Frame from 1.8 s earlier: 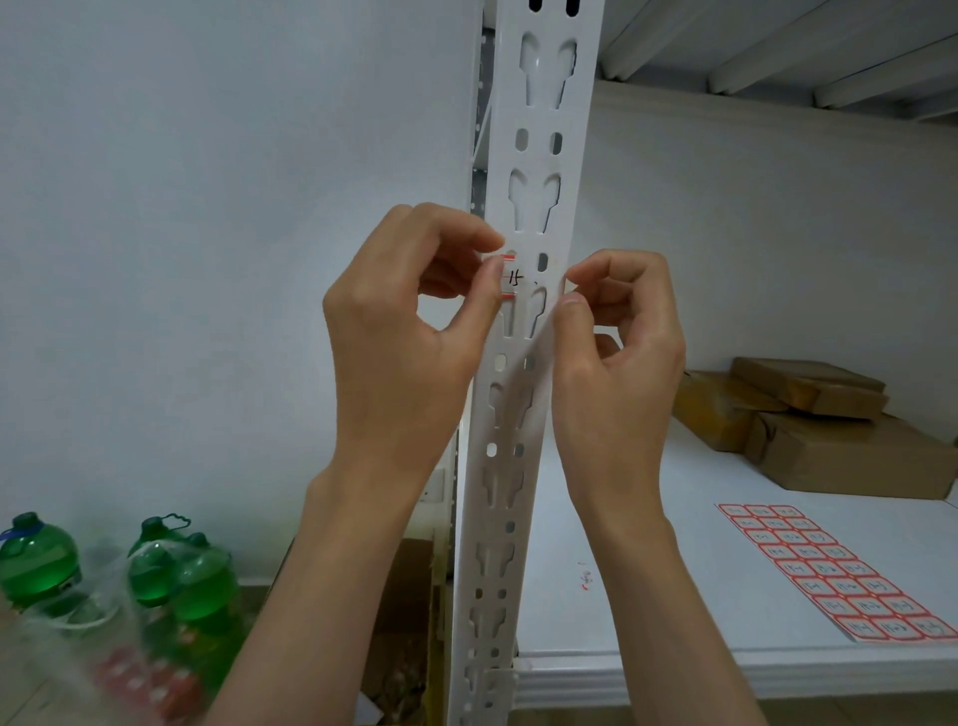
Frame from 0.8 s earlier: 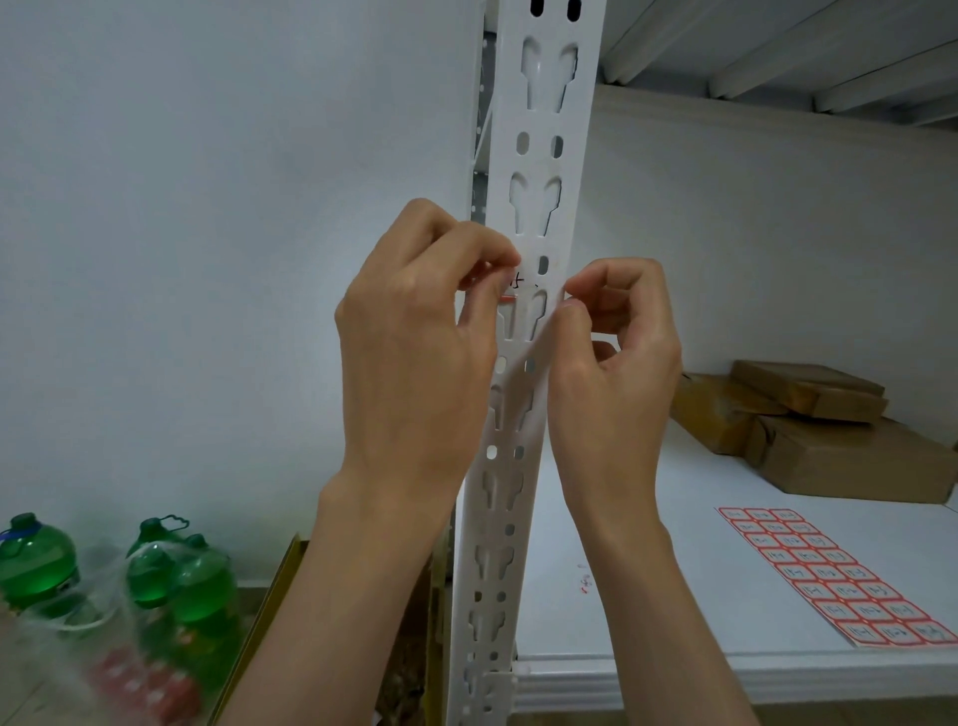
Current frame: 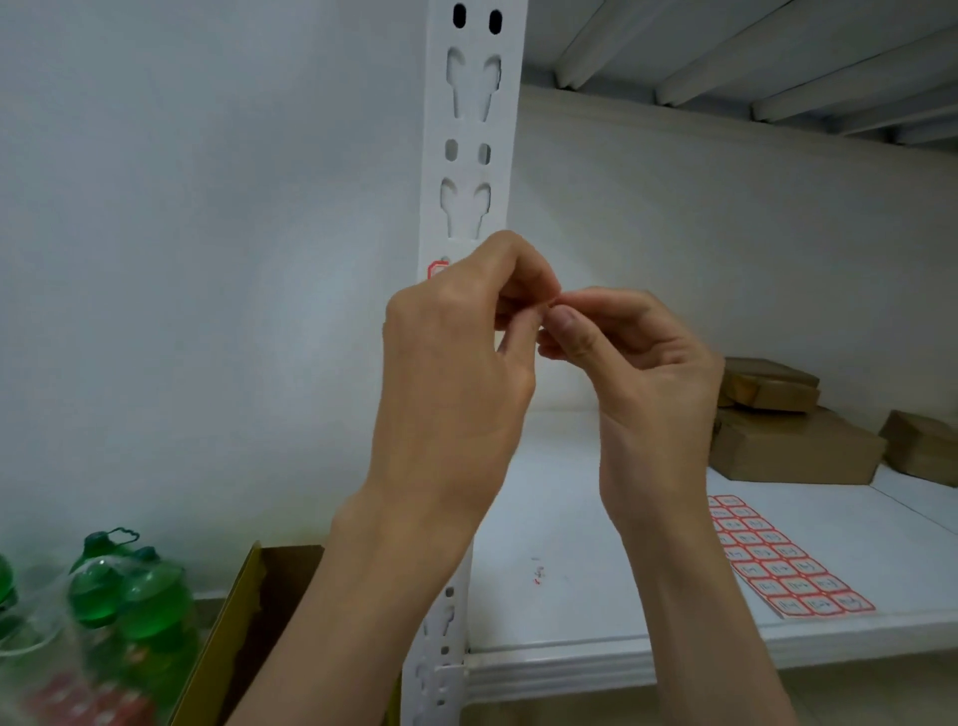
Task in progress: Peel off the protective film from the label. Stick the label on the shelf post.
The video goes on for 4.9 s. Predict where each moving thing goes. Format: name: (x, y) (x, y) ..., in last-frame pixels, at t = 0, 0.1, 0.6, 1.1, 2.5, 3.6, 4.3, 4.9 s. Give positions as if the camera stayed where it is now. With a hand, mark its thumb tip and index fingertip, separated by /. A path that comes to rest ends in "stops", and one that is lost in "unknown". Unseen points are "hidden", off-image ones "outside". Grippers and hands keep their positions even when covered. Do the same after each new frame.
left hand: (538, 304)/(552, 293) (545, 322)/(575, 311) (573, 401)/(592, 378) (579, 425)/(583, 413) (450, 275)/(448, 241) (452, 273)/(445, 257) (453, 268)/(441, 259) (439, 259)/(438, 266)
right hand: (558, 311)/(559, 295) (574, 319)/(577, 305) (570, 436)/(571, 437) (558, 533)/(555, 537) (496, 272)/(511, 241) (468, 272)/(478, 248) (460, 270)/(472, 249) (465, 276)/(467, 256)

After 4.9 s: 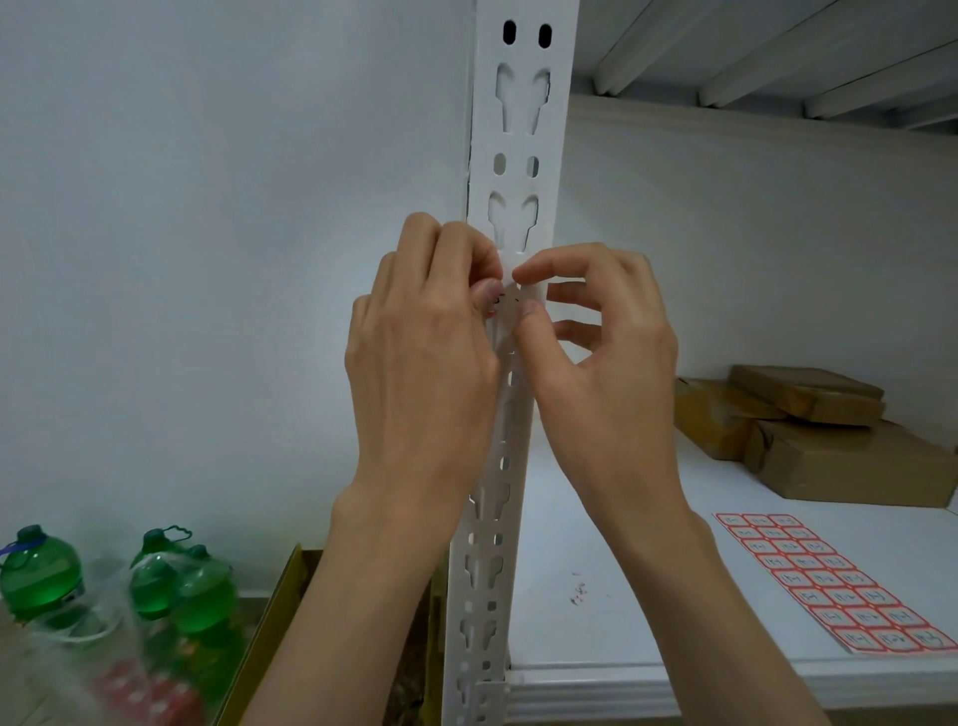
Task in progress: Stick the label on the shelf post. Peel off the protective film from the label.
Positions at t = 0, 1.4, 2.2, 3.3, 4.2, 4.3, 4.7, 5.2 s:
left hand: (486, 272)/(485, 279) (589, 280)/(606, 247) (641, 354)/(655, 354) (474, 259)/(464, 238) (482, 263)/(479, 263) (488, 267)/(499, 303) (471, 262)/(502, 296) (473, 262)/(515, 296)
right hand: (512, 288)/(515, 268) (620, 285)/(615, 288) (579, 486)/(571, 494) (569, 303)/(568, 269) (515, 302)/(514, 251) stops

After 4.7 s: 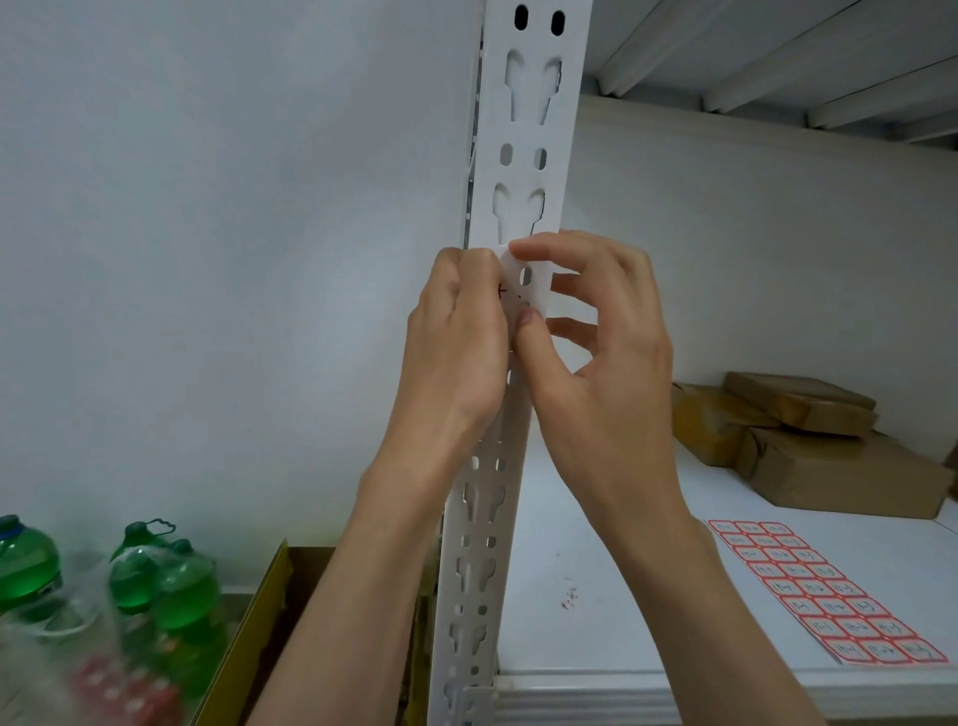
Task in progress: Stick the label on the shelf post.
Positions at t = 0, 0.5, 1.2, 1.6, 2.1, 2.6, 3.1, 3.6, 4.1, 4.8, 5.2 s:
small red-bordered white label: hidden hidden (495, 288) (495, 290) (494, 289) (471, 293) (481, 293) (491, 293) stops
left hand: (473, 255)/(504, 292) (475, 256)/(516, 292) (474, 264)/(493, 304) (465, 253)/(487, 296) (470, 265)/(494, 304) (442, 254)/(498, 297) (451, 255)/(499, 295) (446, 263)/(494, 293) (453, 266)/(495, 299) (474, 259)/(492, 291) (476, 260)/(496, 302)
right hand: (514, 302)/(511, 243) (518, 298)/(513, 245) (518, 303)/(511, 247) (515, 301)/(510, 249) (498, 294)/(500, 253) (484, 278)/(485, 263) (494, 266)/(496, 269) (506, 267)/(504, 263) (480, 281)/(490, 271) (536, 285)/(547, 286) (557, 294)/(568, 293)

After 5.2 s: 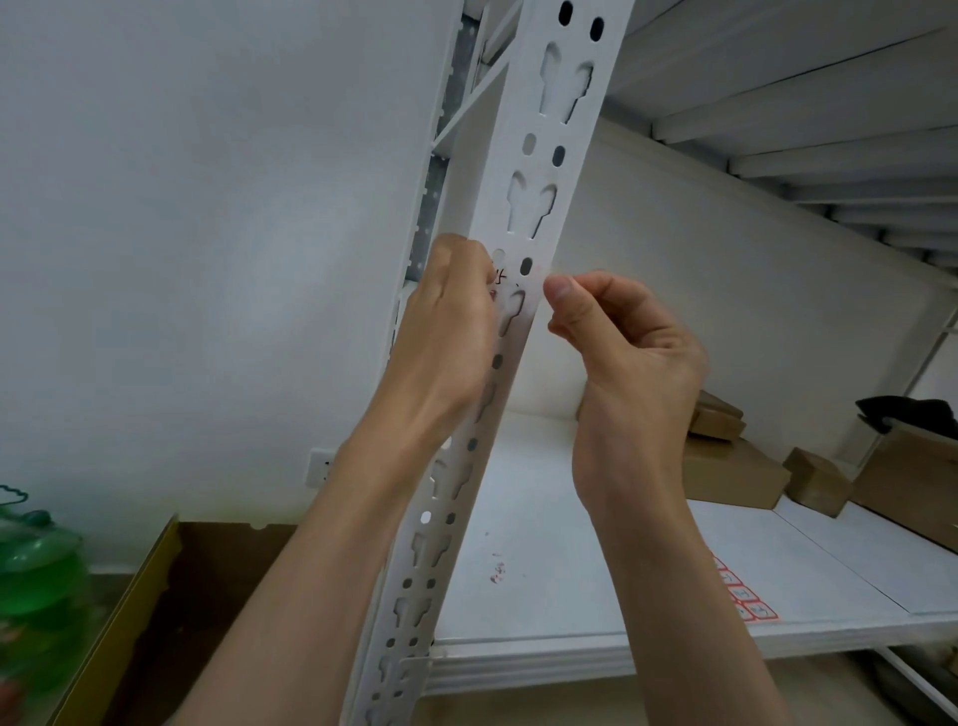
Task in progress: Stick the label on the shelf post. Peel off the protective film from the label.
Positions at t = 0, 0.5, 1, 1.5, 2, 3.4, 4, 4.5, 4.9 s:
left hand: (483, 242)/(495, 286) (484, 244)/(507, 286) (486, 231)/(506, 271) (482, 236)/(499, 275) (485, 251)/(506, 281) (523, 243)/(502, 224) (626, 346)/(638, 347) (536, 512)/(555, 504) (488, 533)/(502, 535)
right hand: (555, 287)/(561, 287) (528, 280)/(534, 270) (515, 269)/(513, 257) (524, 271)/(520, 262) (519, 269)/(513, 264) (527, 283)/(525, 244) (628, 360)/(612, 360) (564, 529)/(568, 539) (558, 530)/(541, 520)

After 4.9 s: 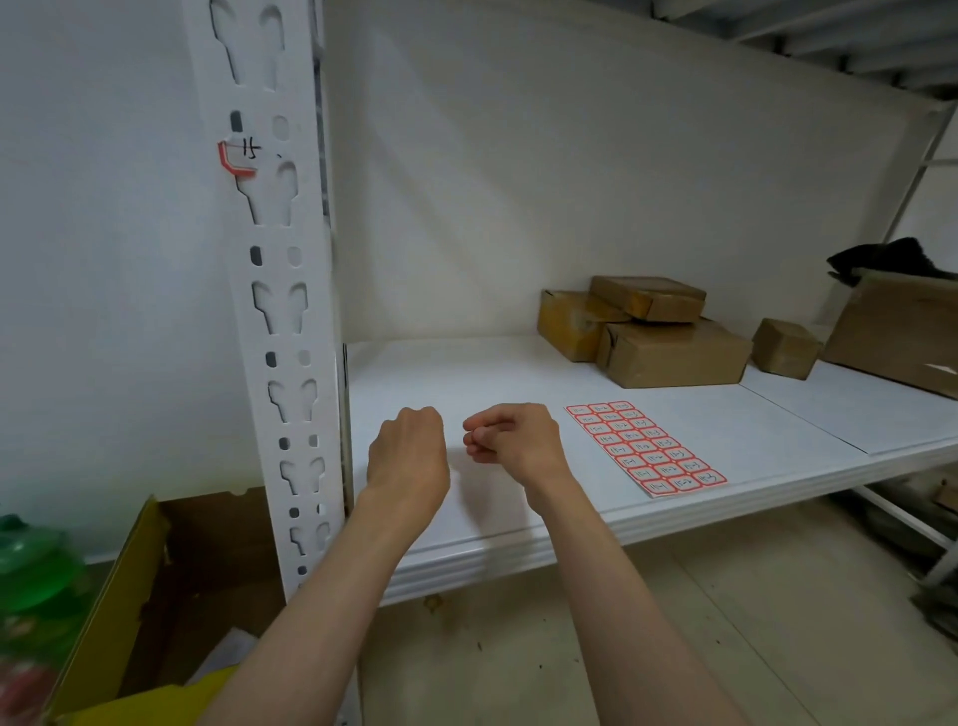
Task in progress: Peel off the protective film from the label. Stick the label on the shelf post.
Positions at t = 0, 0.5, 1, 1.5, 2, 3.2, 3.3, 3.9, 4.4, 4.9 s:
left hand: (416, 454)/(427, 453) (452, 430)/(481, 445) (476, 400)/(482, 400) (444, 405)/(462, 412) (443, 417)/(462, 404) (242, 143)/(220, 137) (235, 140)/(216, 148) (241, 148)/(225, 123) (238, 143)/(221, 142) (214, 138)/(203, 136)
right hand: (489, 438)/(471, 433) (516, 443)/(477, 429) (505, 434)/(476, 414) (497, 423)/(478, 407) (515, 391)/(505, 373) (337, 144)/(342, 72) (337, 142)/(342, 74) (340, 136)/(351, 82) (339, 138)/(349, 89) (347, 139)/(354, 89)

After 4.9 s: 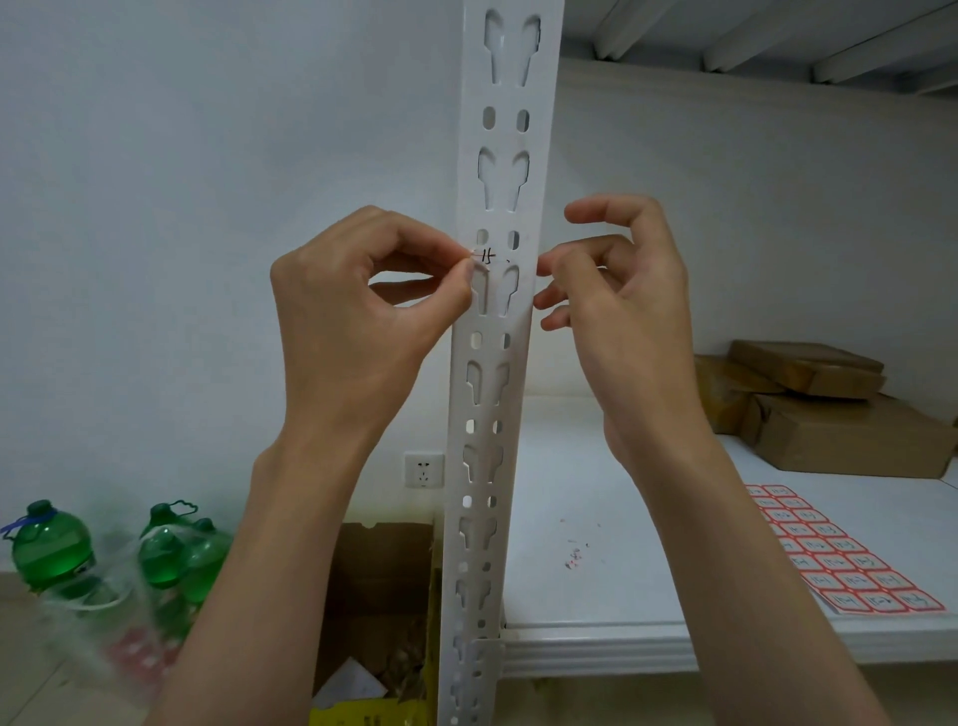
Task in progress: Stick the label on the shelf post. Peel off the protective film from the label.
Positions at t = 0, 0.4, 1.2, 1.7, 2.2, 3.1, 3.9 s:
left hand: (466, 252)/(459, 251) (460, 259)/(450, 258) (570, 264)/(570, 256) (629, 305)/(625, 286) (625, 366)/(632, 365) (578, 484)/(590, 472) (579, 474)/(596, 471)
right hand: (560, 243)/(572, 204) (562, 249)/(566, 217) (582, 270)/(576, 259) (618, 318)/(644, 305) (633, 376)/(624, 372) (606, 513)/(596, 512) (600, 507)/(613, 508)

